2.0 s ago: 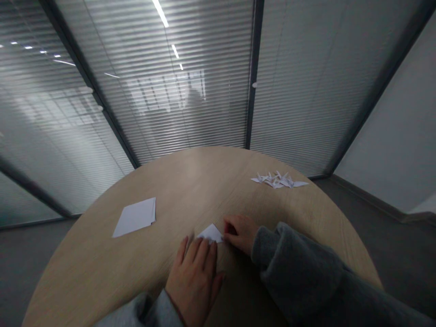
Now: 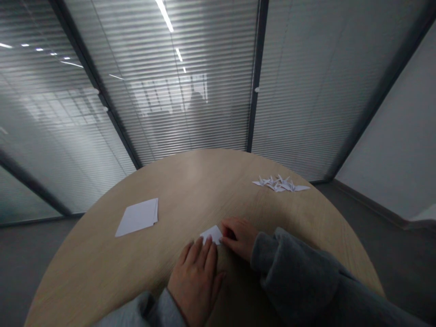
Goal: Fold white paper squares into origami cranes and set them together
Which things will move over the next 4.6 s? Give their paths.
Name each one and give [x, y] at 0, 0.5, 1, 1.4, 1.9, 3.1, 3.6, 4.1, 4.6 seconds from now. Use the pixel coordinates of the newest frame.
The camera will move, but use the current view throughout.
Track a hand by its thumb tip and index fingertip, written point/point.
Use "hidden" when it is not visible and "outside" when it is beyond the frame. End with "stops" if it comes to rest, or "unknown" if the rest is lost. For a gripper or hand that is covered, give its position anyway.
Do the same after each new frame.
left hand: [220, 270]/[216, 246] [198, 243]/[204, 241] [196, 246]/[206, 236] [195, 242]/[210, 235] [198, 237]/[209, 227] [201, 238]/[211, 231] stops
right hand: [223, 240]/[227, 240] [214, 236]/[215, 235] [221, 242]/[212, 242] [224, 245]/[214, 245] [217, 247]/[210, 245] [219, 249]/[211, 249] [222, 251]/[212, 254] [223, 249]/[215, 253] [220, 249]/[214, 251]

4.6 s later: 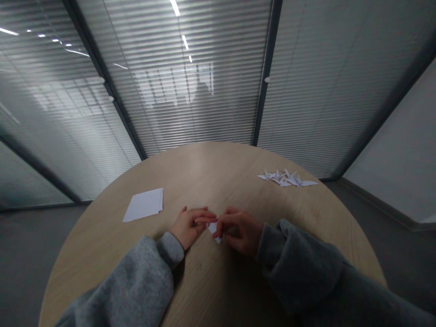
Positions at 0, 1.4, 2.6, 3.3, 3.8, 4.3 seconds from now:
left hand: [206, 225]/[216, 220] [204, 225]/[217, 219] [209, 225]/[216, 217] [210, 228]/[213, 224] [207, 229]/[213, 225] [207, 236]/[212, 230]
right hand: [224, 237]/[218, 238] [229, 234]/[222, 237] [229, 232]/[222, 233] [230, 222]/[219, 222] [225, 231]/[221, 232] [223, 230]/[219, 228]

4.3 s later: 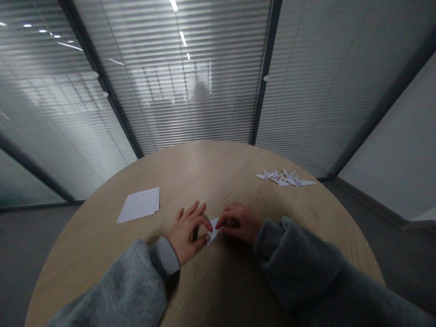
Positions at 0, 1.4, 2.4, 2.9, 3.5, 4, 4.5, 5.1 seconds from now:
left hand: [204, 237]/[210, 232] [209, 235]/[209, 236] [207, 238]/[209, 238] [205, 237]/[208, 237] [198, 233]/[209, 236] [206, 230]/[208, 235] [206, 230]/[206, 234] [211, 237]/[206, 240]

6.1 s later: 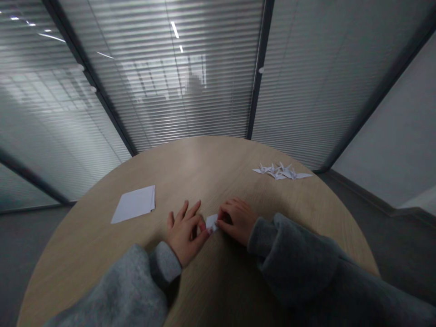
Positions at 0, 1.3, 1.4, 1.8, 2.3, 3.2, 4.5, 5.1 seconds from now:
left hand: [206, 230]/[203, 235] [205, 233]/[209, 232] [205, 233]/[209, 232] [205, 233]/[209, 232] [205, 233]/[209, 232] [202, 230]/[210, 228] [202, 232]/[208, 227] [202, 232]/[208, 225]
right hand: [217, 222]/[220, 222] [220, 222]/[220, 222] [221, 223]/[220, 222] [223, 219]/[222, 220] [221, 225]/[221, 223] [221, 226]/[224, 225] [213, 228]/[215, 229] [212, 229]/[213, 230]

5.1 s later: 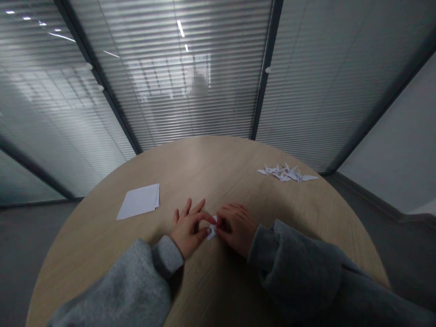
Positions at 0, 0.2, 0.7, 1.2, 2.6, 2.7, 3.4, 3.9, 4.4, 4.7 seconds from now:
partly folded white paper: [213, 228] [211, 228] [211, 229] [211, 229] [214, 228] [215, 227] [218, 225] [217, 225] [215, 224] [214, 219]
left hand: [207, 230]/[213, 224] [205, 231]/[213, 225] [199, 233]/[213, 223] [199, 231]/[213, 223] [205, 229]/[214, 225] [208, 230]/[214, 225] [208, 234]/[213, 225] [208, 235]/[214, 226] [206, 234]/[212, 220] [205, 230]/[213, 210]
right hand: [216, 228]/[218, 229] [216, 230]/[217, 232] [216, 231]/[217, 234] [213, 234]/[215, 236] [218, 228]/[220, 230] [222, 226]/[223, 228] [228, 226]/[229, 228] [227, 224]/[228, 225] [222, 230]/[222, 223] [220, 223]/[219, 222]

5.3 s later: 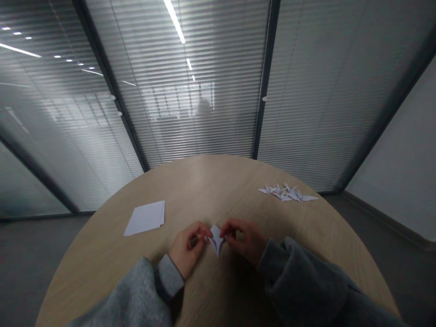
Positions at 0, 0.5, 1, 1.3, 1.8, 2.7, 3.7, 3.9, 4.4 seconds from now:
left hand: [206, 240]/[212, 240] [207, 245]/[215, 243] [213, 240]/[212, 241] [212, 237]/[212, 236] [211, 235]/[211, 229] [212, 238]/[213, 230] [210, 232]/[212, 223] stops
right hand: [226, 238]/[221, 239] [226, 237]/[222, 237] [227, 235]/[223, 234] [222, 234]/[224, 236] [225, 234]/[222, 231] [221, 233]/[225, 222] [217, 240]/[220, 231] [217, 239]/[221, 231] [218, 237]/[222, 232]

